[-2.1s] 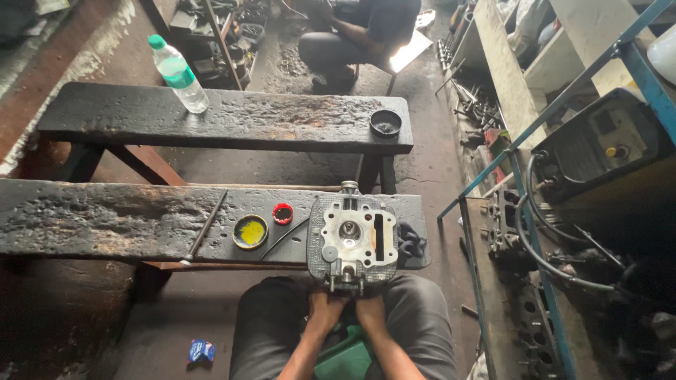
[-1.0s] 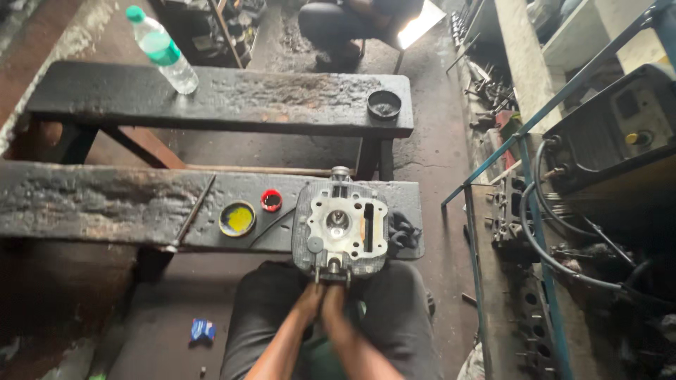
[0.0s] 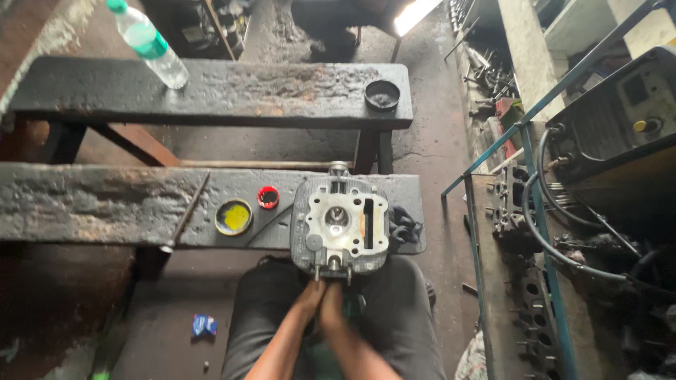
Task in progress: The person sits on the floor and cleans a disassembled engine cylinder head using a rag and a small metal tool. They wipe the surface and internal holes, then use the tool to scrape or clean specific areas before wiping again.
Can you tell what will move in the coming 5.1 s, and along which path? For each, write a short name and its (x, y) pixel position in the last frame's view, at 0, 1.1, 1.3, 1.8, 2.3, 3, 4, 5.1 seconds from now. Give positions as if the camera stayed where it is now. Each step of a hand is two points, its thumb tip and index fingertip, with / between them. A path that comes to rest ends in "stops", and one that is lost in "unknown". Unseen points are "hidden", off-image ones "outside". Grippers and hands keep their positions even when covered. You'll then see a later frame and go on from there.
steel engine valve: (336, 230) (338, 237) (337, 241) (338, 231) (340, 235) (340, 236) (349, 235) (342, 235)
left hand: (330, 271)/(338, 272) (329, 287)/(337, 290) (331, 283)/(338, 283) (329, 279)/(339, 283) (327, 288)/(337, 288) (326, 286)/(334, 290) (325, 289)/(332, 285) (340, 284)/(337, 275)
right hand: (335, 275)/(328, 277) (348, 261)/(339, 261) (339, 282)/(331, 283) (345, 259)/(336, 261) (348, 261)/(341, 261) (339, 287)/(336, 283) (339, 272)/(336, 270) (363, 280)/(355, 277)

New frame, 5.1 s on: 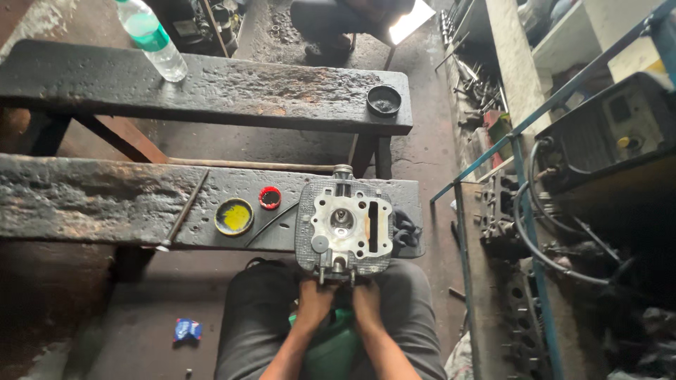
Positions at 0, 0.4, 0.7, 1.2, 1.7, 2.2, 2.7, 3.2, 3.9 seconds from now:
right hand: (359, 278)/(351, 274) (356, 279)/(347, 277) (354, 280)/(346, 276) (353, 278)/(345, 275) (357, 271)/(349, 273) (344, 283)/(339, 282) (343, 282)/(340, 277) (342, 281)/(342, 284) (341, 279)/(343, 271)

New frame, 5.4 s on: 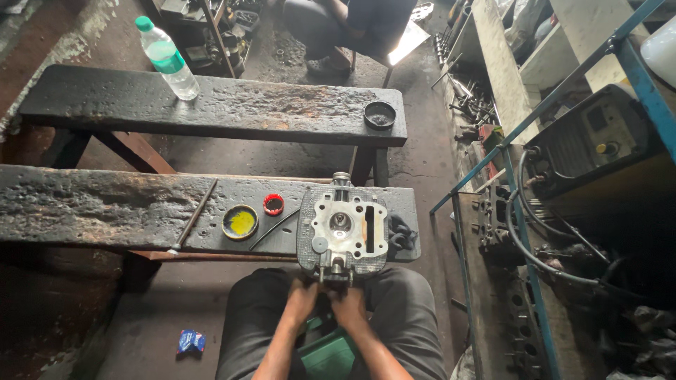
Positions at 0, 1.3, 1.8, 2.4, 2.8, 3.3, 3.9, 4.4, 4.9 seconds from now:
left hand: (319, 282)/(321, 274) (330, 286)/(331, 286) (327, 287)/(338, 301) (321, 295)/(330, 299) (321, 293)/(323, 298) (328, 304)/(333, 299) (254, 244)/(248, 217) (251, 247)/(248, 226) (258, 247)/(240, 225)
right hand: (331, 295)/(334, 286) (335, 296)/(328, 298) (334, 281)/(328, 282) (340, 261)/(333, 263) (340, 257)/(333, 257) (348, 254)/(345, 252) (362, 292)/(364, 283) (333, 297)/(329, 294) (337, 297)/(329, 289)

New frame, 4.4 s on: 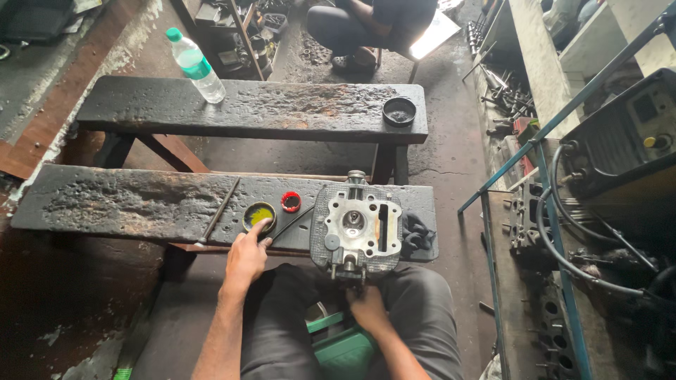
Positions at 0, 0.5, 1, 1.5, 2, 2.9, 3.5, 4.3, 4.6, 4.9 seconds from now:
left hand: (268, 240)/(266, 219) (273, 241)/(256, 219) (350, 250)/(341, 223) (357, 257)/(344, 228) (349, 251)/(348, 226) (425, 246)/(420, 236) (340, 301)/(334, 297) (352, 289)/(352, 283) stops
right hand: (349, 292)/(346, 289) (352, 293)/(345, 284) (347, 289)/(351, 270) (348, 286)/(349, 265) (348, 289)/(348, 278) (352, 294)/(351, 282) (347, 290)/(350, 282) (355, 296)/(355, 288) (358, 288)/(361, 287) (364, 277)/(363, 274)

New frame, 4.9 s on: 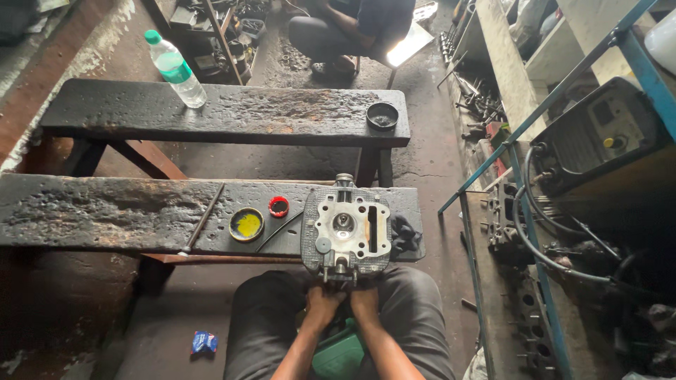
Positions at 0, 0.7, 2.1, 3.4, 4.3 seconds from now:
left hand: (344, 294)/(339, 287) (329, 292)/(340, 292) (333, 280)/(335, 284) (333, 305)/(342, 301) (326, 279)/(333, 289)
right hand: (352, 278)/(350, 276) (342, 264)/(335, 260) (338, 270)/(328, 267) (348, 249)/(343, 247) (337, 291)/(333, 294)

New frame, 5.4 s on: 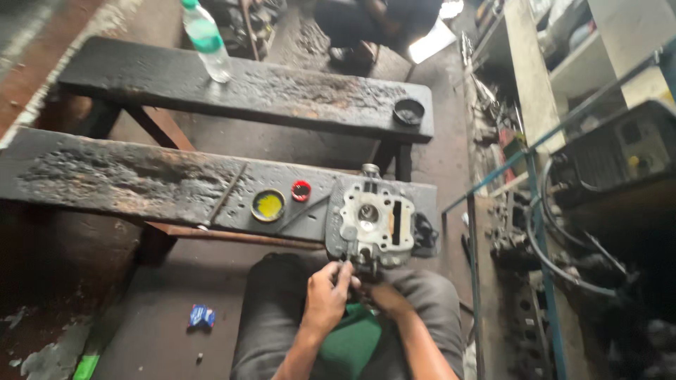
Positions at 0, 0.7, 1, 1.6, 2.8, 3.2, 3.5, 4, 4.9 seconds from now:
dark cloth rag: (426, 233) (426, 233) (426, 233) (420, 231) (363, 218) (368, 220) (372, 207) (368, 277) (338, 321)
steel engine valve: (367, 226) (364, 227) (364, 227) (364, 227) hidden hidden hidden (361, 226) (345, 310)
thin black rubber tube: (359, 287) (344, 310) (337, 295) (314, 207) (316, 214) stops
left hand: (350, 264)/(352, 275) (320, 307)/(319, 293) (289, 309)/(302, 299) (311, 248)/(310, 255) (347, 266)/(346, 250) (347, 264)/(342, 250) (347, 263)/(342, 247) (365, 305)/(353, 260) (337, 289)/(343, 288)
right hand: (350, 282)/(353, 287) (368, 319)/(360, 313) (384, 303)/(378, 290) (419, 250)/(421, 241) (357, 226)/(360, 217) (360, 206)/(370, 198) (377, 175)/(383, 175) (384, 282)/(388, 262) (379, 345)/(364, 332)

